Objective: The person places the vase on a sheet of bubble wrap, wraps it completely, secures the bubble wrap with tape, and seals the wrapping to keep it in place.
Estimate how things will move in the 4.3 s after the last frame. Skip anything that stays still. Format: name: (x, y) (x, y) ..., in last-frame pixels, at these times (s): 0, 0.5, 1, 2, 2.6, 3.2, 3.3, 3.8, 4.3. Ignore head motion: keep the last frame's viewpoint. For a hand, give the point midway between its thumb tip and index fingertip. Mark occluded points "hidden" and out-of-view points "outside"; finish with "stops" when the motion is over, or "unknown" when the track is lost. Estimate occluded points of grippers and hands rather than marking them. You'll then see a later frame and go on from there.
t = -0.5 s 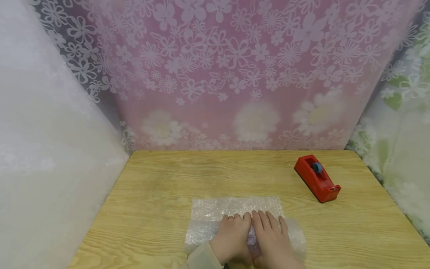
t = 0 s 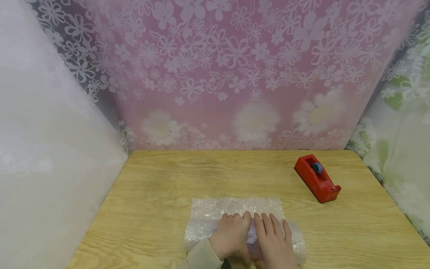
purple and blue vase: (242, 238) (242, 236) (242, 234) (243, 229) stops
clear bubble wrap sheet: (241, 230) (241, 229) (241, 228) (242, 224) stops
left hand: (253, 243) (253, 235) (251, 236) (253, 230) stops
right hand: (258, 239) (256, 235) (256, 233) (257, 231) stops

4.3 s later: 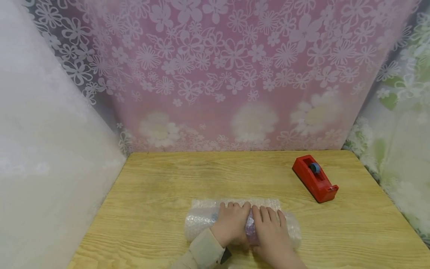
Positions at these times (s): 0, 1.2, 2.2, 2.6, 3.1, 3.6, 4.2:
purple and blue vase: (242, 226) (240, 224) (240, 220) (240, 219) (240, 217) stops
clear bubble wrap sheet: (241, 223) (239, 223) (239, 220) (239, 219) (239, 217) stops
left hand: (251, 231) (252, 228) (250, 220) (250, 223) (251, 222) (251, 220) (252, 217)
right hand: (256, 229) (254, 227) (254, 225) (253, 226) (253, 222) (253, 218) (252, 217)

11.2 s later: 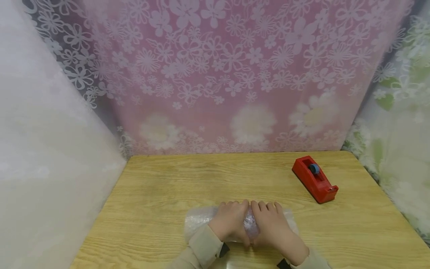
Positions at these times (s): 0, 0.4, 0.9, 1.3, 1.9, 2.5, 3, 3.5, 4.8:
left hand: (253, 228) (254, 223) (253, 222) (254, 221) (251, 220) (251, 217) (249, 218) (251, 218) (253, 225)

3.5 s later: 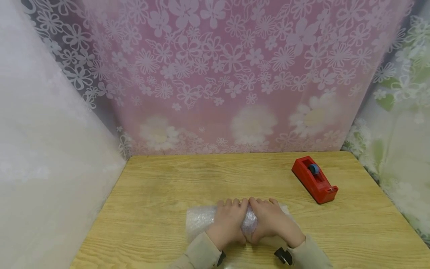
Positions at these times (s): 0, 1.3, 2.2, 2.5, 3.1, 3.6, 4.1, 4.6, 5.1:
left hand: (250, 222) (252, 229) (250, 231) (250, 231) (253, 228) (252, 224) stops

